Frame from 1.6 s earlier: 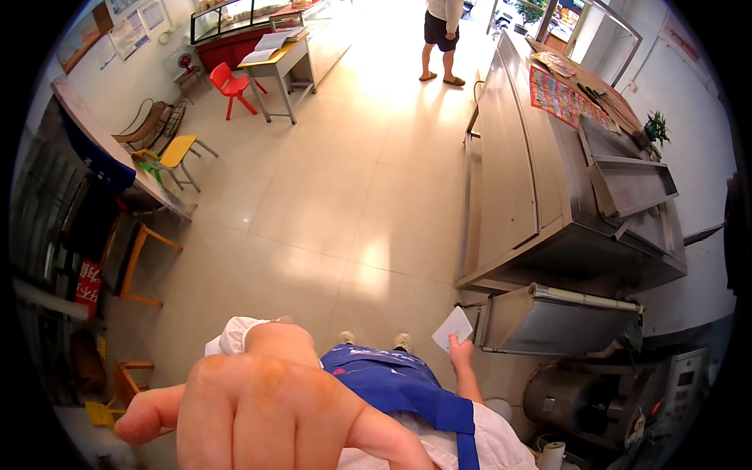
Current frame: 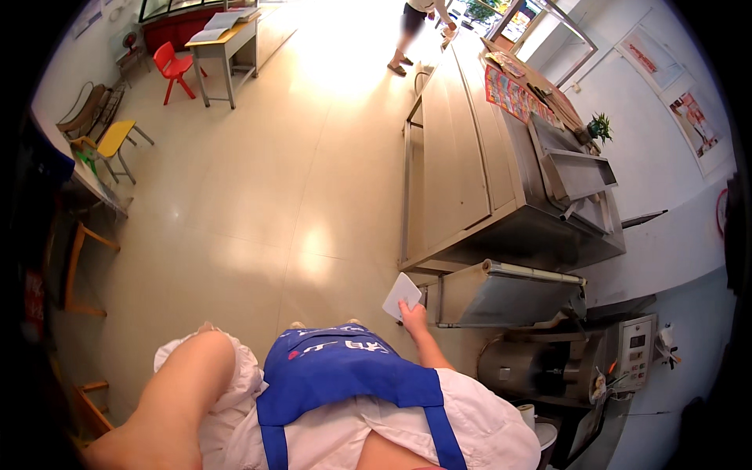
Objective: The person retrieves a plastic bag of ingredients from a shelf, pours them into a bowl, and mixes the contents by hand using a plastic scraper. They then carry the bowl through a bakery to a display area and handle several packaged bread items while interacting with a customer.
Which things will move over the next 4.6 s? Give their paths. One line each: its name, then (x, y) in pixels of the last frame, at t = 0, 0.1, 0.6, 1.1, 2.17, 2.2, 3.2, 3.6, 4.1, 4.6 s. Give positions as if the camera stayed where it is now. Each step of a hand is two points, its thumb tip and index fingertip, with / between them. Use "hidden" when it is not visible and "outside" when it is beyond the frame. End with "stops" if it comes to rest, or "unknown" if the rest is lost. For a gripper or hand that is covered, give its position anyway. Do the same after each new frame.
white plastic dough scraper: (402, 296) (396, 294) (389, 282) (398, 260) (417, 185) (414, 179) (409, 80) (417, 105) (413, 81) (417, 15)
right hand: (401, 302)/(406, 305) (395, 300)/(402, 304) (386, 287)/(392, 288) (395, 269)/(401, 273) (414, 183)/(417, 192) (413, 178)/(417, 187) (408, 79)/(411, 84) (411, 104)/(414, 110) (413, 79)/(416, 84) (431, 12)/(432, 15)

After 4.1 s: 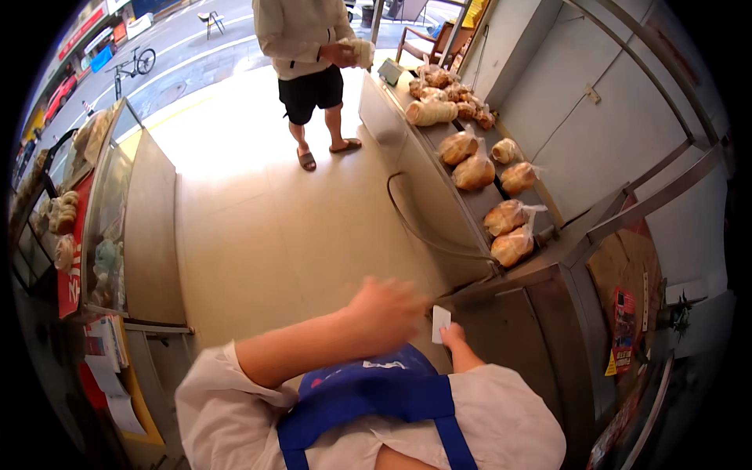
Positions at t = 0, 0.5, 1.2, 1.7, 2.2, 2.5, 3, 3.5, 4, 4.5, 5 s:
white plastic dough scraper: (441, 324) (456, 327) (433, 302) (439, 317) (425, 297) (439, 326) (428, 315) (440, 337) (430, 317) (443, 327) (418, 290)
left hand: (413, 331)/(412, 304) (520, 355)/(538, 327) (393, 306)/(401, 280) (290, 394)/(288, 397) (321, 304)/(316, 299) (299, 359)/(297, 359) (301, 338)/(298, 337) (300, 341)/(296, 340) (299, 340)/(296, 338) (304, 343)/(300, 342) (300, 358)/(298, 359)
right hand: (440, 327)/(447, 328) (488, 284)/(486, 282) (434, 304)/(439, 305) (439, 321)/(443, 322) (426, 302)/(431, 303) (439, 330)/(444, 332) (428, 320)/(433, 322) (441, 341)/(445, 343) (431, 322)/(435, 325) (444, 333)/(448, 335) (420, 294)/(425, 296)

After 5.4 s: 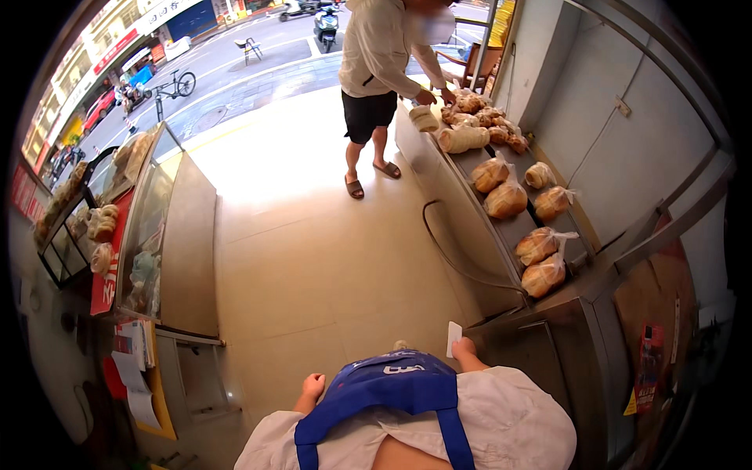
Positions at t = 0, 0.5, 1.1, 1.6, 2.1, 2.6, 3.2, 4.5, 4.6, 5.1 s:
white plastic dough scraper: (454, 338) (460, 352) (462, 361) (462, 355) (464, 359) (465, 358) (465, 358) (465, 363) stops
left hand: (323, 376)/(321, 376) (326, 363)/(325, 362) stops
right hand: (454, 341)/(459, 344) (460, 356)/(466, 358) (462, 366)/(467, 368) (462, 359)/(467, 361) (464, 362)/(469, 366) (465, 362)/(469, 365) (465, 361)/(468, 364) (465, 367)/(469, 370) stops

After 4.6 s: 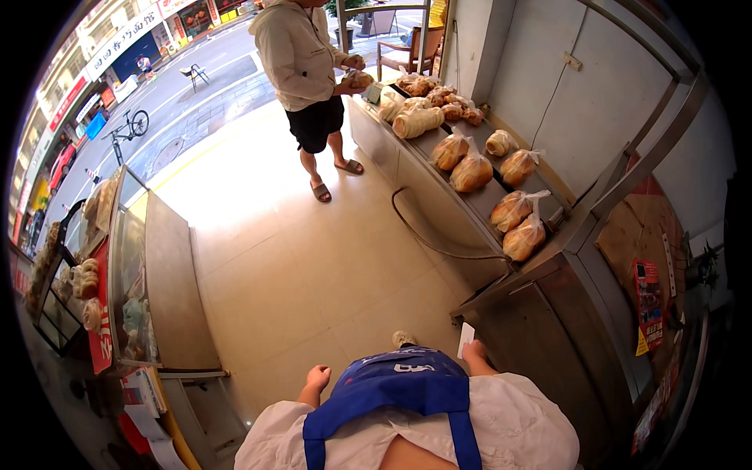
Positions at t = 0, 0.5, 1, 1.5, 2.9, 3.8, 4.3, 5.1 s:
white plastic dough scraper: (465, 340) (467, 342) (469, 343) (469, 344) (472, 346) (472, 333) (474, 330) (462, 307)
right hand: (466, 343)/(472, 345) (468, 346)/(473, 348) (470, 348)/(474, 351) (469, 347)/(474, 350) (471, 349)/(477, 351) (471, 335)/(475, 339) (474, 333)/(477, 338) (463, 311)/(467, 315)

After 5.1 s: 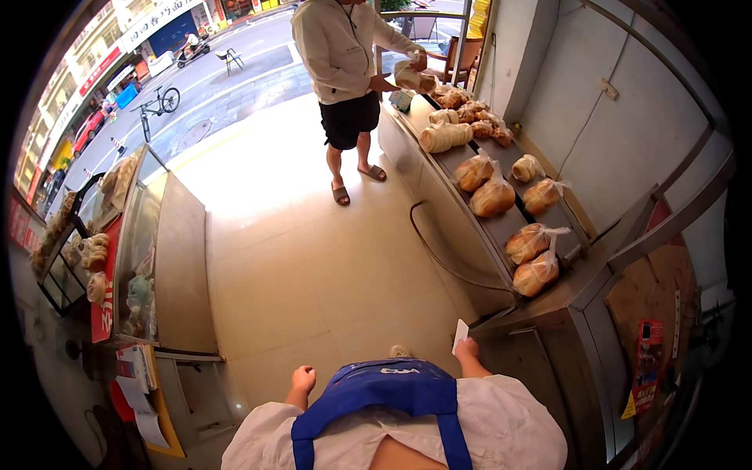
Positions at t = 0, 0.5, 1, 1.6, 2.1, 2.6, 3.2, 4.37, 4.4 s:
white plastic dough scraper: (461, 336) (466, 340) (464, 347) (465, 355) (464, 362) (459, 358) (360, 312) (452, 142) (451, 140)
right hand: (461, 340)/(464, 344) (466, 344)/(470, 347) (463, 351)/(467, 354) (464, 360)/(469, 363) (464, 366)/(469, 368) (459, 362)/(463, 365) (368, 313)/(376, 317) (457, 146)/(455, 151) (456, 145)/(454, 149)

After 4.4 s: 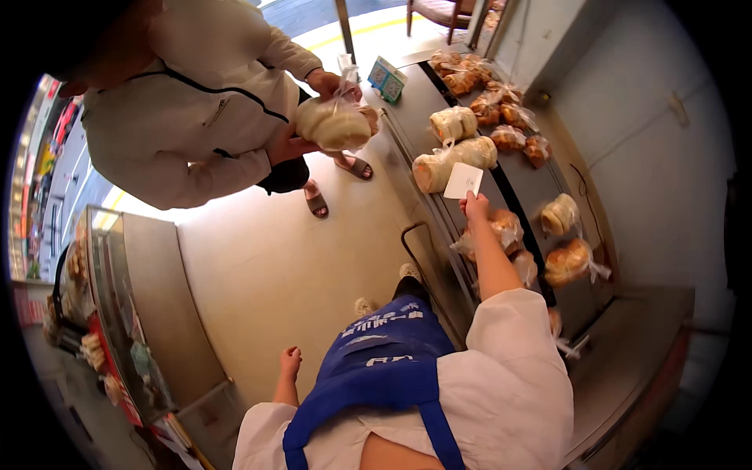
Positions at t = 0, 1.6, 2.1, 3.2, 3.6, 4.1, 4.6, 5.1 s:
white plastic dough scraper: (463, 181) (422, 321) (460, 374) (414, 371) (422, 380) (445, 408) (432, 383) (412, 358)
left hand: (299, 350)/(298, 349) (313, 373)/(311, 370) (316, 375)/(313, 370) (305, 421)/(303, 417) (306, 412)/(303, 407) (310, 391)/(307, 382) (303, 405)/(298, 398) (314, 427)/(308, 422)
right hand: (470, 191)/(466, 198) (437, 324)/(441, 323) (467, 377)/(471, 377) (422, 373)/(427, 369) (431, 386)/(436, 384) (450, 414)/(454, 413) (439, 388)/(443, 386) (421, 362)/(426, 359)

